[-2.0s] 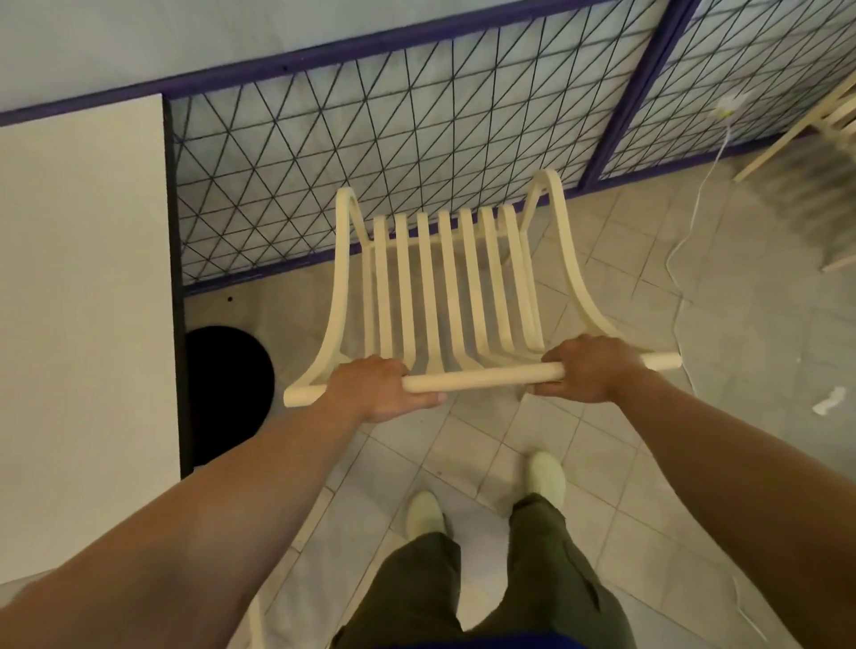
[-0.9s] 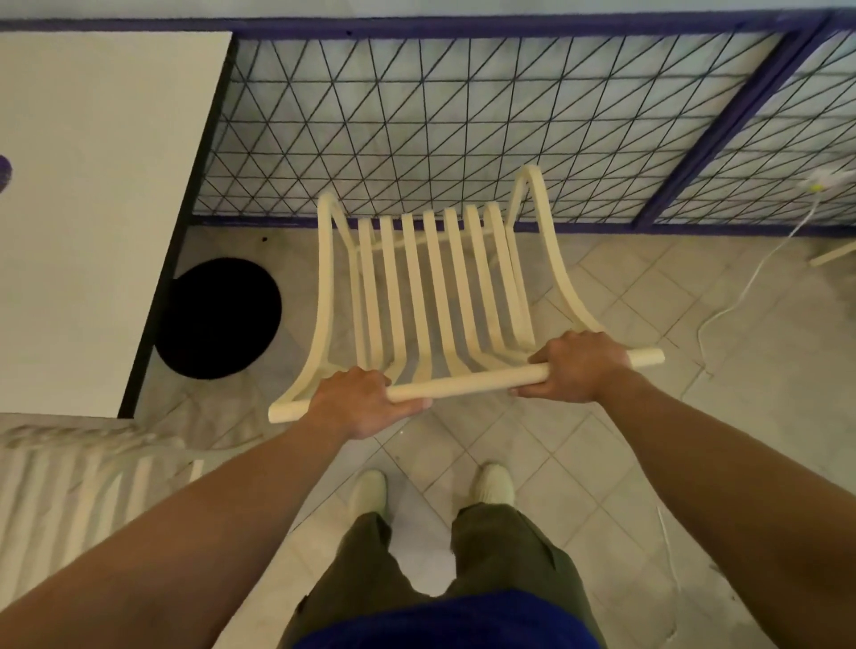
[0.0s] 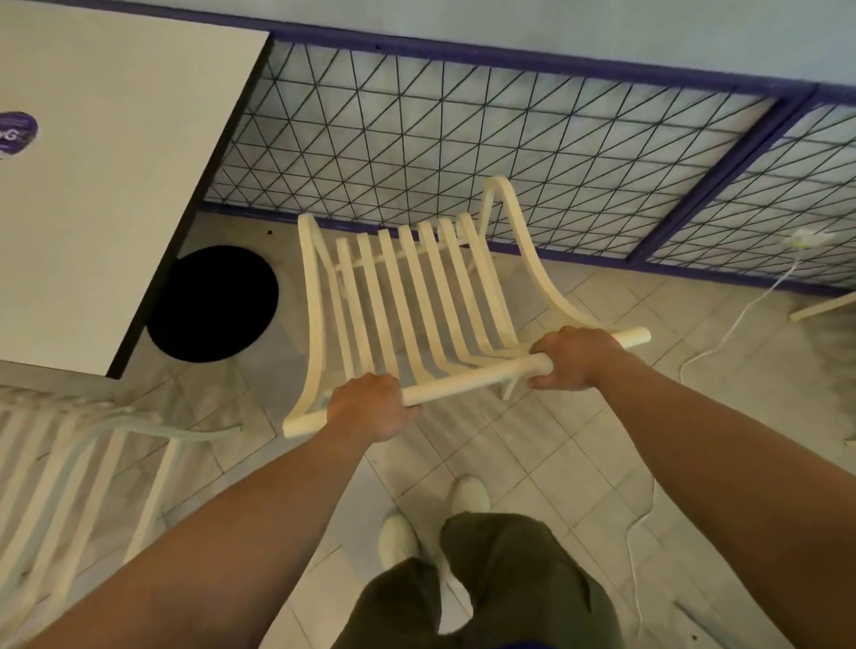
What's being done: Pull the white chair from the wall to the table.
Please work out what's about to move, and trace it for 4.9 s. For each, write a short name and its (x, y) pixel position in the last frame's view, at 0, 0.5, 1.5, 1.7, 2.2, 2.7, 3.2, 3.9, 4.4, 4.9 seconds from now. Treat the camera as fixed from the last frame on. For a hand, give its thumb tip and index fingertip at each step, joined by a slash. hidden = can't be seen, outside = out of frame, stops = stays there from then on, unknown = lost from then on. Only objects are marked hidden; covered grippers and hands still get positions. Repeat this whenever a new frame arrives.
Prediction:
white slatted armchair: (428, 325) (442, 317) (469, 296) (466, 297) (460, 301) (485, 276) (497, 257) (490, 256) (498, 244) (505, 210)
left hand: (419, 405)/(394, 400) (412, 405)/(397, 396) (474, 387)/(457, 385) (479, 385)/(458, 387) (521, 367)/(470, 393) (535, 340)/(480, 375) (560, 309)/(509, 351) (562, 291)/(520, 341) (567, 285)/(521, 338) (576, 242)/(534, 302)
right hand: (527, 384)/(530, 360) (548, 367)/(535, 356) (579, 301)/(558, 295) (579, 304)/(560, 299) (575, 316)/(558, 296) (585, 298)/(565, 282) (596, 261)/(570, 251) (590, 238)/(560, 236) (599, 215)/(557, 229) (596, 168)/(551, 194)

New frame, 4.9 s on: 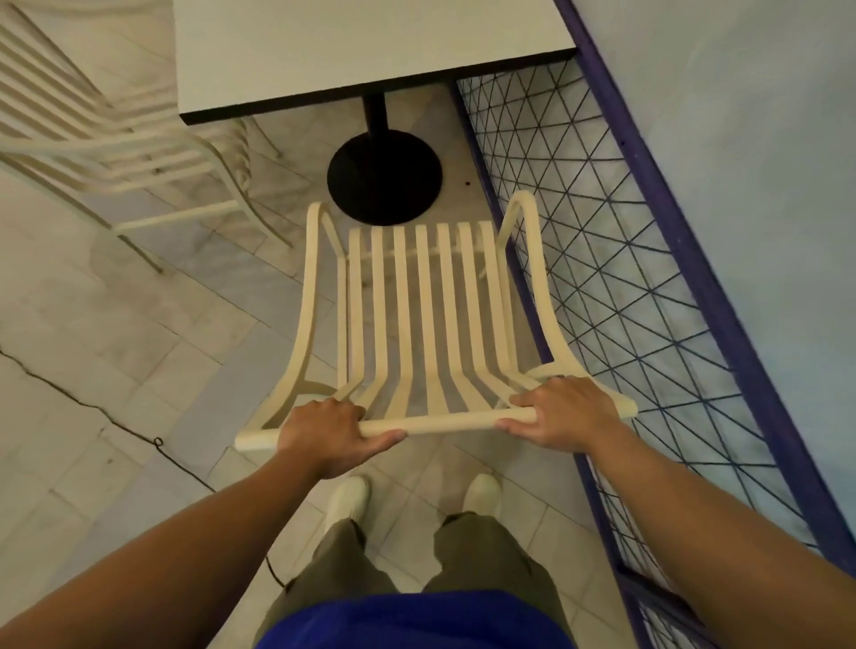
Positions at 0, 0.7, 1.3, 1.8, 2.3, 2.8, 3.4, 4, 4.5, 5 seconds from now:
white slatted armchair: (428, 343) (445, 322) (441, 323) (467, 310) (471, 316) (492, 345) (498, 329) (493, 263) (489, 240) (485, 224)
left hand: (400, 432)/(362, 421) (436, 410)/(390, 413) (438, 413)/(392, 416) (456, 402)/(410, 407) (454, 407)/(416, 402) (487, 449)/(439, 434) (493, 438)/(443, 420) (490, 335)/(438, 340) (439, 324)/(436, 311) (438, 305)/(434, 294)
right hand: (503, 423)/(505, 396) (527, 390)/(529, 366) (533, 388)/(531, 362) (548, 375)/(542, 358) (553, 377)/(543, 359) (589, 418)/(573, 391) (589, 414)/(578, 385) (574, 317)/(564, 303) (601, 284)/(566, 274) (594, 267)/(561, 260)

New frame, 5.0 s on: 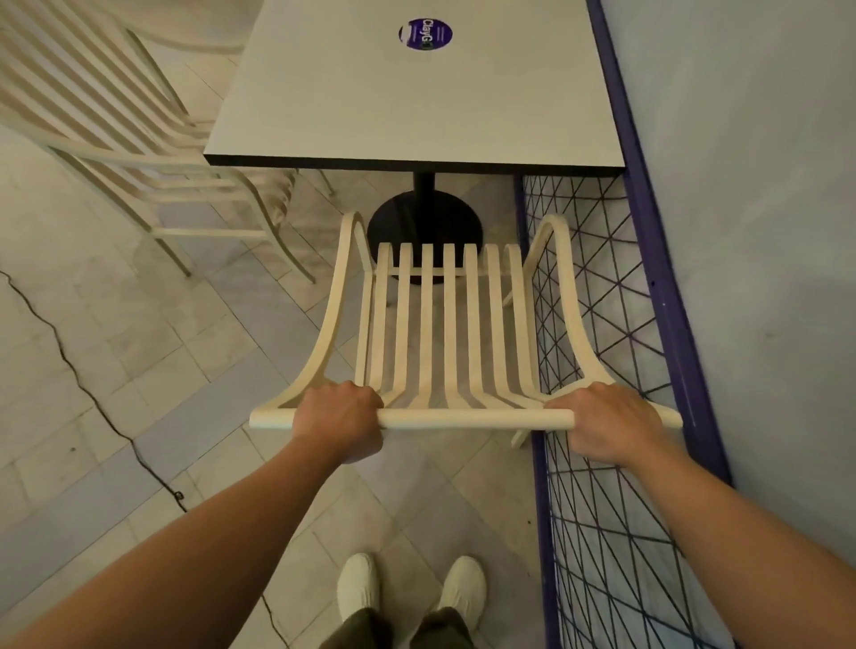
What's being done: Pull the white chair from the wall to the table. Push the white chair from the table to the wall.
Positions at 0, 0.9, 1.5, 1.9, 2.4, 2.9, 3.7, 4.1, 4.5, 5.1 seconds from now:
white slatted armchair: (451, 348) (464, 306) (466, 325) (468, 326) (469, 313) (469, 307) (299, 200) stops
left hand: (376, 424)/(380, 406) (398, 358)/(403, 341) (399, 388)/(406, 375) (377, 400)/(410, 370) (386, 373)/(416, 346) (400, 373)/(415, 344) (239, 399)/(233, 375) (20, 361)/(37, 358) outside outside
right hand: (573, 430)/(539, 407) (582, 363)/(548, 347) (590, 392)/(557, 374) (610, 395)/(557, 370) (610, 368)/(561, 346) (603, 374)/(565, 346) (276, 365)/(289, 341) (96, 333)/(133, 316) outside/(35, 245) outside

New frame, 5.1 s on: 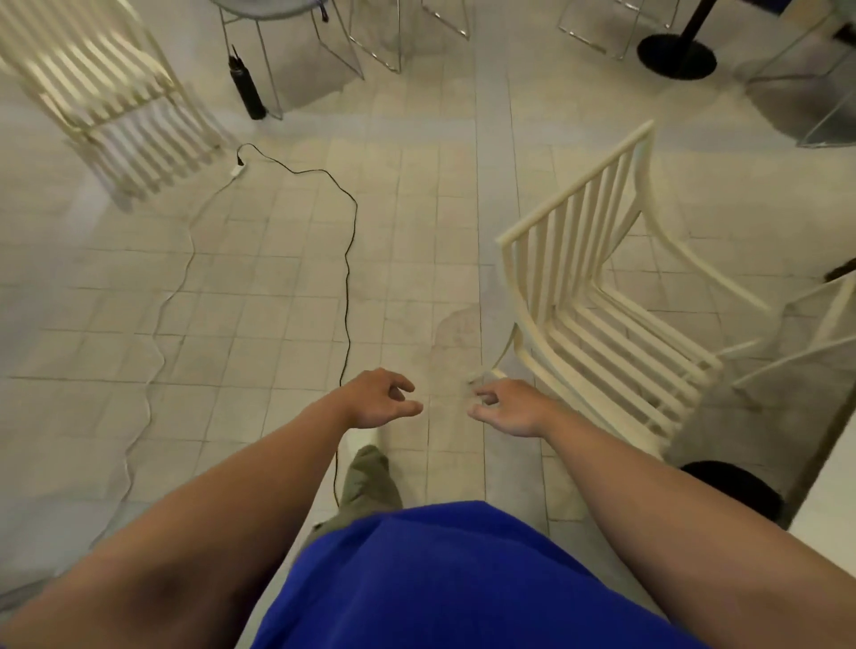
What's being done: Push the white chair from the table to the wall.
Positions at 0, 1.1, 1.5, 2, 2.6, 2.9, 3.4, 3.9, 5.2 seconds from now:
white slatted armchair: (613, 328) (613, 328) (613, 328) (596, 311) (591, 318) (607, 323) (645, 343) (681, 366) (702, 356)
left hand: (423, 407)/(411, 390) (571, 105)/(576, 113) (625, 144)/(637, 162) (589, 150)/(605, 175) (606, 172)/(602, 203) (626, 177)/(620, 210) (663, 204)/(660, 236) (701, 227)/(693, 260) (723, 221)/(716, 259)
right hand: (465, 409)/(477, 390) (581, 116)/(595, 139) (598, 166)/(604, 204) (550, 188)/(561, 212) (537, 226)/(554, 235) (556, 233)/(571, 243) (596, 260)/(610, 266) (630, 293)/(648, 301) (635, 308)/(666, 310)

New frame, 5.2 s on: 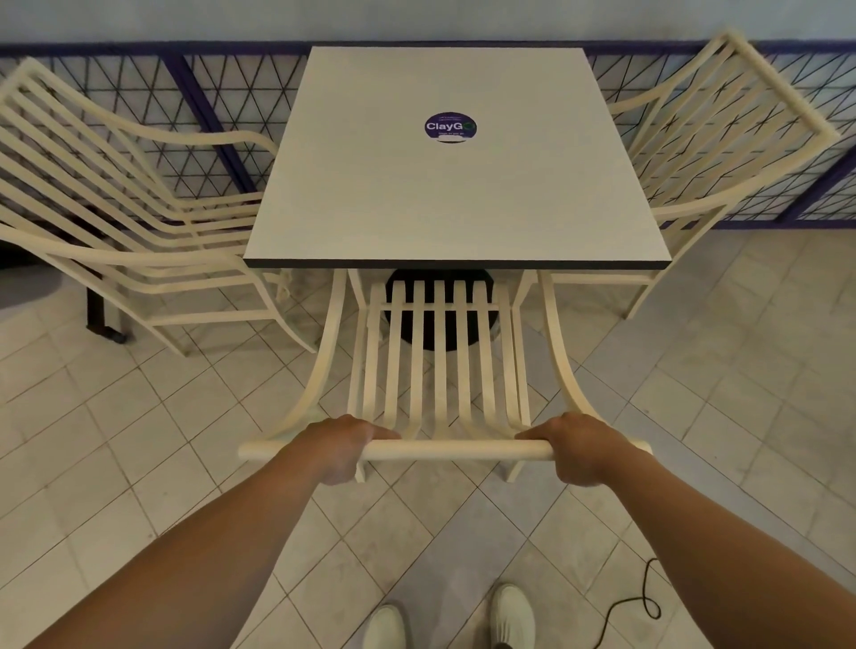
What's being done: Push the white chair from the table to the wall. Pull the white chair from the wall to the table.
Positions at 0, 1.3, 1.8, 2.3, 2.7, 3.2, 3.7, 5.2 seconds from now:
white slatted armchair: (440, 379) (446, 371) (449, 368) (448, 378) (449, 333) stops
left hand: (348, 456)/(404, 428) (357, 440)/(412, 416) (359, 444)/(409, 413) (405, 467)/(404, 413) (403, 559)/(398, 489) outside/(334, 599) outside outside
right hand: (553, 462)/(512, 433) (564, 449)/(524, 424) (566, 444)/(525, 418) (538, 466)/(526, 416) (508, 558)/(506, 497) (451, 600)/(448, 543) outside/(301, 635) outside

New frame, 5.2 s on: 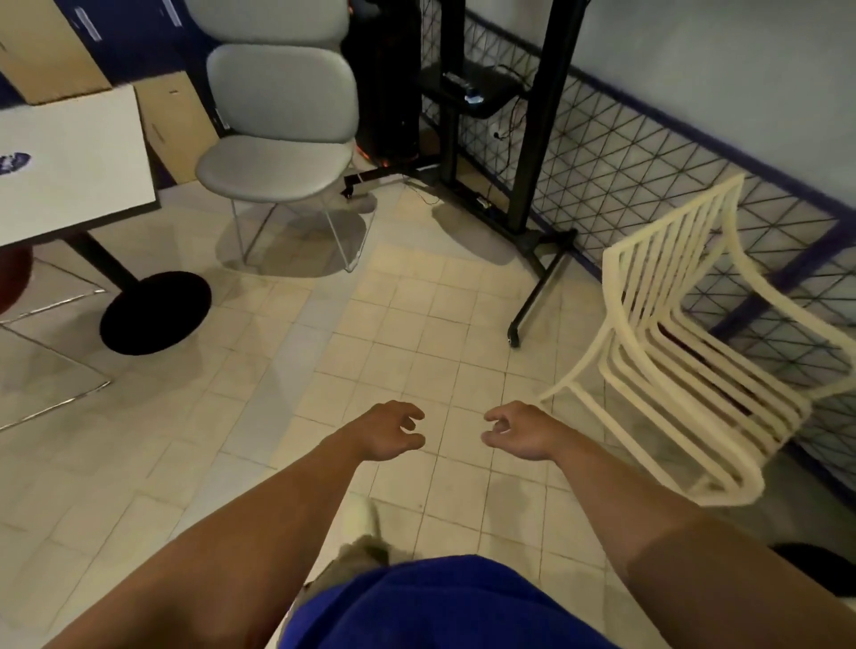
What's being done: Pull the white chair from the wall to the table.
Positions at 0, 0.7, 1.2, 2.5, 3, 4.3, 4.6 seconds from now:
white slatted armchair: (702, 361) (702, 361) (702, 361) (687, 331) (720, 347) (804, 387) (804, 385)
left hand: (423, 440)/(423, 416) (475, 244)/(485, 240) (591, 170)/(604, 171) (704, 206)/(695, 235) (740, 220)/(733, 247) (829, 254)/(831, 285) (830, 251)/(832, 283)
right hand: (481, 436)/(488, 417) (499, 266)/(515, 270) (602, 182)/(617, 191) (634, 244)/(667, 245) (674, 260)/(708, 260) (768, 299)/(806, 300) (771, 293)/(807, 295)

